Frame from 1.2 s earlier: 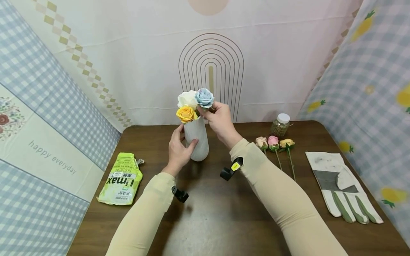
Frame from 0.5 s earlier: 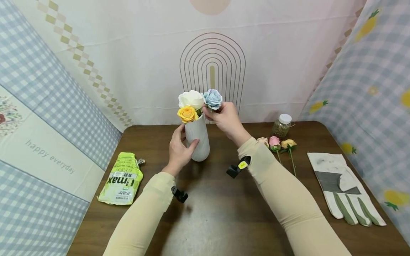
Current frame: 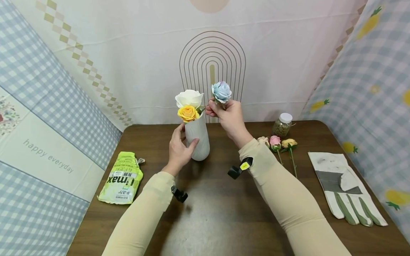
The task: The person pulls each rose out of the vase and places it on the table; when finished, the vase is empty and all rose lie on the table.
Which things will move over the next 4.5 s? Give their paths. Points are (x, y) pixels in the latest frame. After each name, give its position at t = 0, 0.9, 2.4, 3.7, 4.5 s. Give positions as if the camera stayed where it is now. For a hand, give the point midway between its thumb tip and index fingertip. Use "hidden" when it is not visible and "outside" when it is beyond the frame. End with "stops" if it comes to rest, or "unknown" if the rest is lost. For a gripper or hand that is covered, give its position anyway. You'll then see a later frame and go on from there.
light blue rose: (222, 92) (306, 95) (257, 136) (252, 144) hidden
right hand: (210, 103) (282, 99) (258, 145) (253, 154) (229, 138)

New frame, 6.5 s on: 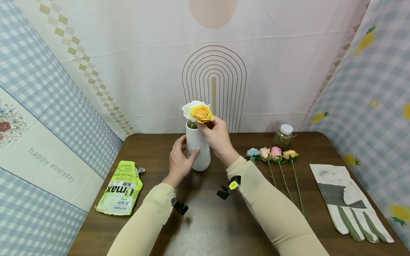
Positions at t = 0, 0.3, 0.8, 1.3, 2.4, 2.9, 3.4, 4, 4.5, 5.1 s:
bright yellow rose: (201, 114) (205, 114) (214, 106) (216, 109) (235, 102) (250, 99) (287, 100) (293, 120) (254, 131) (239, 146)
right hand: (199, 119) (201, 121) (207, 114) (205, 119) (217, 111) (230, 107) (264, 103) (278, 129) (257, 143) (244, 162)

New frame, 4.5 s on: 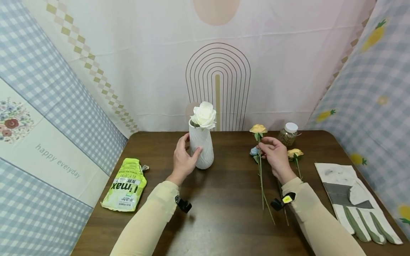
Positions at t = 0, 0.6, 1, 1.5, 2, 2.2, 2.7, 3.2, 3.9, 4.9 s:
bright yellow rose: (258, 129) (243, 145) (240, 151) (244, 150) (245, 150) (244, 150) (243, 151) stops
white rose: (204, 115) (204, 115) (204, 115) (204, 115) (204, 115) (204, 115) (204, 115) (204, 115) (197, 118) (213, 107)
right hand: (261, 142) (247, 161) (245, 165) (247, 165) (248, 165) (248, 164) (238, 149) (211, 132) (198, 128) (207, 115)

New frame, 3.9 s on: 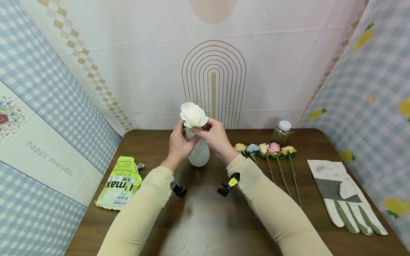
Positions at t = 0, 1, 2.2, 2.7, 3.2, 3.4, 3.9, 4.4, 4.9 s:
white rose: (193, 115) (209, 104) (240, 97) (251, 95) (249, 94) (248, 94) (242, 93) (250, 90) (275, 88)
right hand: (195, 125) (204, 112) (222, 102) (233, 100) (232, 100) (230, 101) (227, 102) (231, 98) (255, 93)

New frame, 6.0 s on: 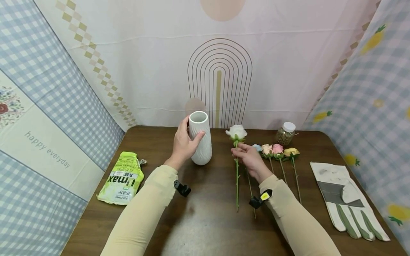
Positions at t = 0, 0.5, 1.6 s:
white rose: (237, 133) (228, 143) (224, 145)
left hand: (199, 124) (199, 124) (191, 130)
right hand: (236, 146) (232, 156) (228, 161)

